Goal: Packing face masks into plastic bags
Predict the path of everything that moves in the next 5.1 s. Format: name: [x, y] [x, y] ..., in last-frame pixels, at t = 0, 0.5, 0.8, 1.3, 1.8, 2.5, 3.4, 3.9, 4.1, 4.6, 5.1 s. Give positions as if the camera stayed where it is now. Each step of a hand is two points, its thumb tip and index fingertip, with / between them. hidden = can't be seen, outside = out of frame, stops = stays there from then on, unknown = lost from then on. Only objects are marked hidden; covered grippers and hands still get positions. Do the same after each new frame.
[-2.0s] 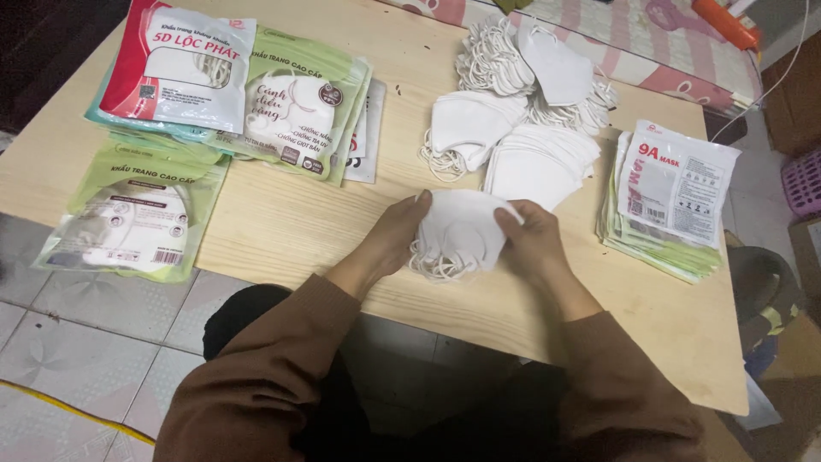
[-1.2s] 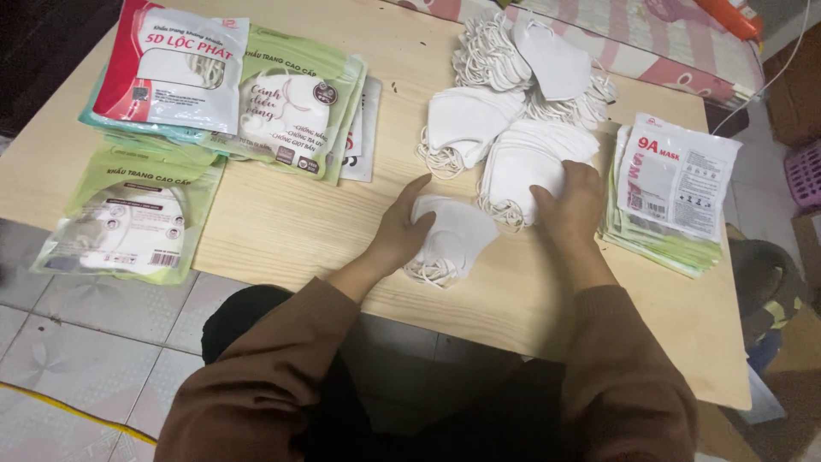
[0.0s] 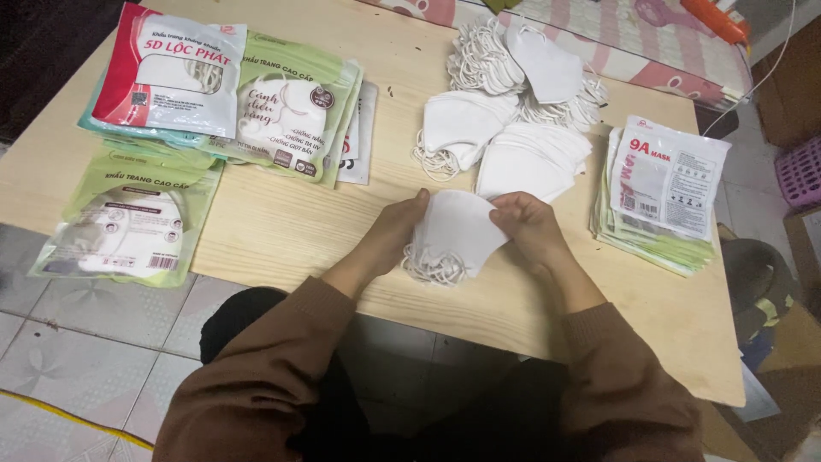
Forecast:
white face mask: [462, 231] [492, 206] [463, 234] [451, 237] [448, 232] [450, 230] hidden hidden hidden hidden hidden
white face mask: hidden hidden hidden hidden [512, 180] [518, 180] [454, 234] [452, 232] [453, 232] hidden hidden
white face mask: hidden hidden hidden hidden hidden hidden hidden [513, 182] [520, 176] [454, 230] [454, 230]
left hand: [432, 191]/[443, 200] [431, 204]/[438, 208] [433, 200]/[443, 208] [434, 212]/[435, 213] [426, 212]/[429, 204] [424, 207]/[430, 205] [431, 207]/[434, 205] [427, 208]/[428, 207] [422, 211]/[424, 209] [420, 195]/[428, 202] [431, 213]/[433, 203]
right hand: [494, 215]/[494, 203] [529, 192]/[532, 185] [495, 212]/[493, 207] [526, 185]/[548, 160] [540, 186]/[553, 177] [563, 172]/[562, 168] [488, 204]/[486, 200] [527, 198]/[548, 173] [550, 173]/[554, 170] [478, 223]/[477, 223] [535, 199]/[566, 169]

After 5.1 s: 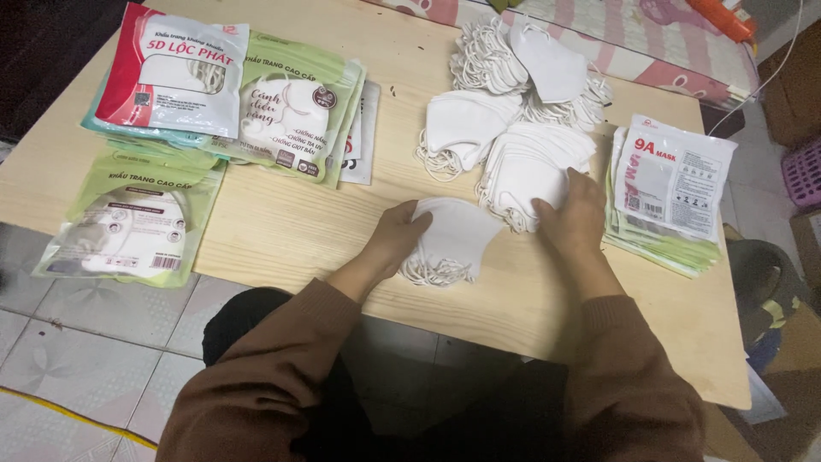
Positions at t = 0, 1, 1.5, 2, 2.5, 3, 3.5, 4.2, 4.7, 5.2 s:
white face mask: [526, 182] [518, 188] [459, 227] [490, 199] [454, 234] [455, 239] [456, 238] hidden hidden hidden
white face mask: hidden hidden hidden hidden hidden [522, 180] [529, 179] [456, 239] stops
left hand: [434, 215]/[436, 205] [424, 215]/[427, 206] [420, 204]/[425, 200] [425, 210]/[424, 204] [427, 215]/[421, 183] [426, 221]/[443, 216] [427, 223]/[443, 218] [439, 214]/[441, 215] [428, 212]/[432, 209] [425, 206]/[427, 203]
right hand: [539, 201]/[571, 170] [559, 183]/[558, 175] [495, 216]/[495, 207] [524, 199]/[521, 193] [504, 207]/[504, 197] [541, 199]/[563, 172] [569, 171]/[574, 172] [517, 199]/[517, 193] [544, 196]/[571, 166] [571, 174]/[579, 164]

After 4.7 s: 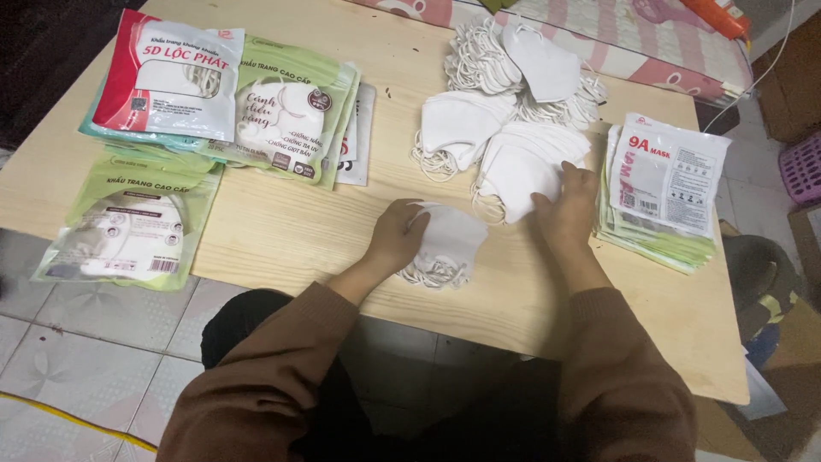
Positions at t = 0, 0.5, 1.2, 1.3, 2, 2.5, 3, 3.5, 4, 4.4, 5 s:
white face mask: [518, 178] [532, 172] [475, 214] [470, 215] [474, 220] [460, 227] [476, 214] [451, 233] [451, 234] [450, 233] hidden
white face mask: hidden hidden hidden hidden hidden hidden hidden [513, 170] [512, 175] [525, 168] [468, 223]
left hand: [425, 214]/[429, 210] [421, 207]/[424, 204] [419, 195]/[437, 196] [425, 195]/[439, 196] [424, 201]/[434, 200] [428, 200]/[435, 201] [421, 201]/[430, 202] [430, 213]/[434, 204] [428, 221]/[428, 195] [429, 225]/[443, 218] [433, 190]/[436, 208]
right hand: [541, 196]/[567, 165] [567, 174]/[575, 163] [511, 205]/[510, 190] [506, 209]/[503, 195] [511, 207]/[510, 194] [496, 215]/[495, 206] [511, 202]/[509, 194] [527, 181]/[544, 159] [537, 184]/[547, 178] [561, 170]/[567, 163] [503, 216]/[502, 211]

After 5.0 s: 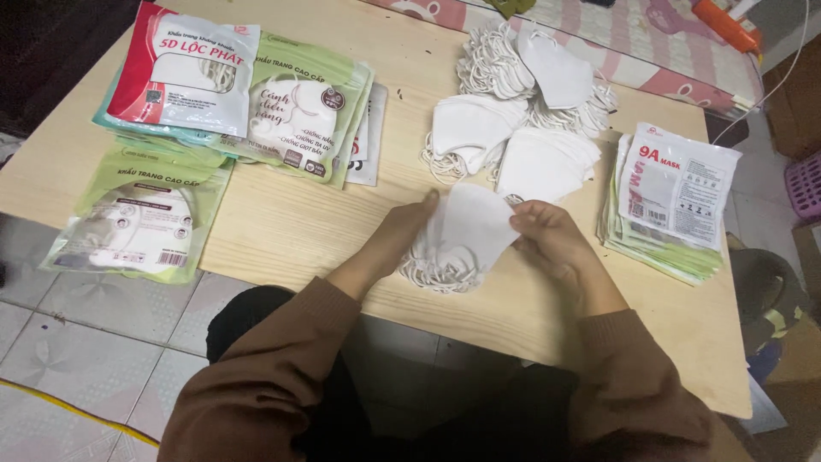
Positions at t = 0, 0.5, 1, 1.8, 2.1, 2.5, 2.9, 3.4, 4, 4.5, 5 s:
stack of white face masks: [444, 248] [447, 247] [456, 242] [437, 213] [429, 217] [432, 226] [421, 228] [423, 232] [449, 234] [438, 245] [503, 225]
small bunch of white face masks: hidden hidden hidden hidden hidden hidden hidden hidden hidden [383, 149] [423, 181]
white face mask: [476, 226] [478, 226] [464, 233] [442, 193] [437, 201] [438, 213] [429, 220] hidden hidden hidden hidden
white face mask: hidden hidden hidden hidden hidden [517, 190] [539, 191] [458, 233] [462, 229] hidden hidden
left hand: [444, 192]/[446, 210] [438, 199]/[442, 200] [440, 206]/[440, 202] [393, 171]/[406, 166] [394, 176]/[411, 170] [396, 184]/[411, 179] [406, 193]/[419, 187] [429, 195]/[442, 197] [456, 199]/[461, 196] [355, 121]/[363, 118] [405, 157]/[398, 143]
right hand: [512, 220]/[510, 215] [521, 218]/[518, 213] [532, 191]/[536, 181] [502, 184]/[532, 154] [502, 208]/[528, 181] [509, 217]/[524, 199] [566, 187]/[572, 180] [466, 218]/[474, 210] [473, 212]/[479, 202] [424, 239]/[438, 200] [508, 219]/[514, 191]

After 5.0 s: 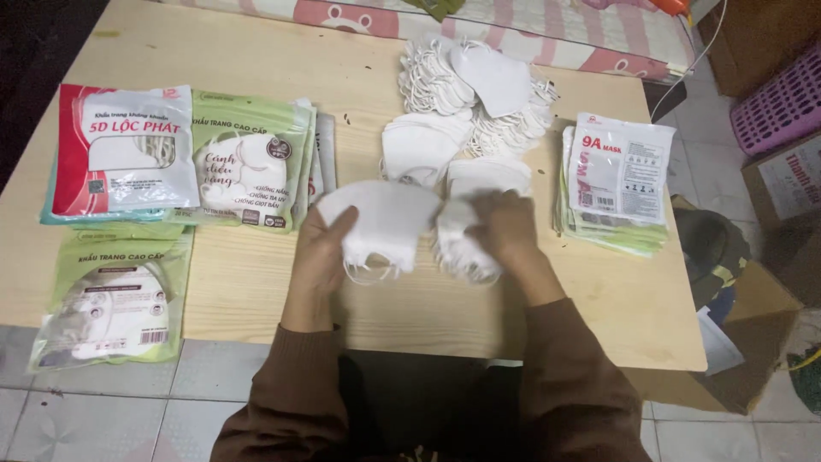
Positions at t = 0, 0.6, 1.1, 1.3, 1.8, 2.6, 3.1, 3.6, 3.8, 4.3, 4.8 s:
small bunch of white face masks: [378, 225] [410, 242] [424, 265] [428, 267] [413, 258] [420, 255] [412, 249] [396, 238] [405, 250] [416, 251] [407, 244]
white face mask: hidden [504, 223] [444, 268] [439, 268] [445, 253] [429, 253] [419, 246] [402, 233] hidden hidden hidden
white face mask: hidden hidden hidden hidden hidden [477, 221] [477, 222] [477, 224] [437, 252] [423, 249] [415, 241]
left hand: [356, 207]/[347, 192] [388, 224]/[396, 218] [406, 230]/[421, 236] [411, 238]/[425, 241] [401, 228]/[415, 229] [405, 230]/[410, 224] [391, 224]/[397, 217] [375, 216]/[380, 206] [392, 225]/[397, 216] [400, 227]/[402, 222] [386, 219]/[389, 213]
right hand: [468, 231]/[470, 202] [521, 212]/[529, 201] [453, 248]/[457, 232] [447, 247]/[452, 236] [461, 233]/[468, 228] [488, 223]/[504, 194] [498, 209]/[500, 199] [507, 205]/[510, 198] [458, 228]/[460, 219] [475, 212]/[476, 205] [489, 213]/[498, 205]

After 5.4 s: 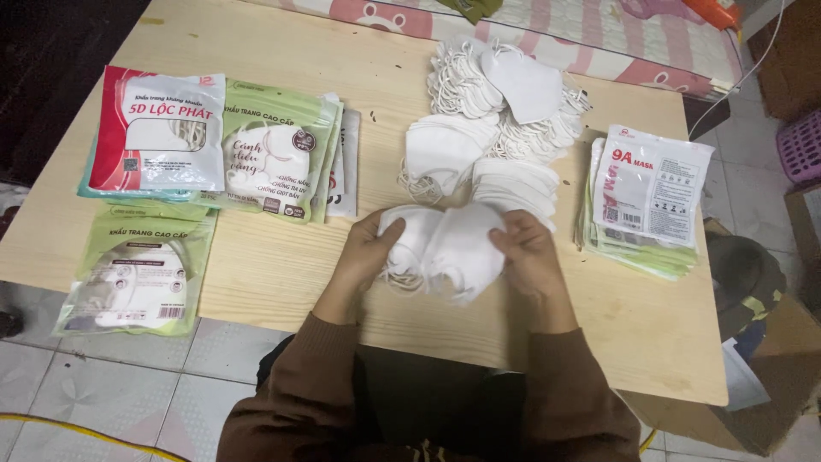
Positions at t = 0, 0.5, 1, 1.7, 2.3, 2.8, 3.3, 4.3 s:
small bunch of white face masks: [410, 245] [431, 258] [415, 252] [432, 260] [430, 253] [427, 251] [420, 253] [430, 261]
white face mask: [466, 250] [442, 258] [467, 256] [445, 265] [438, 251] [435, 248] hidden hidden
white face mask: hidden hidden hidden hidden [495, 223] [507, 221] [472, 255] [443, 263]
left hand: [401, 219]/[406, 212] [420, 227]/[424, 224] [411, 221]/[415, 217] [442, 244]/[437, 231] [416, 233]/[417, 216] [409, 229]/[409, 212] [411, 230]/[412, 215] [434, 243]/[430, 222]
right hand: [486, 225]/[498, 215] [462, 237]/[466, 231] [487, 232]/[494, 221] [445, 242]/[456, 233] [500, 233]/[521, 207] [512, 220]/[533, 207] [478, 239]/[478, 226] [451, 238]/[453, 229]

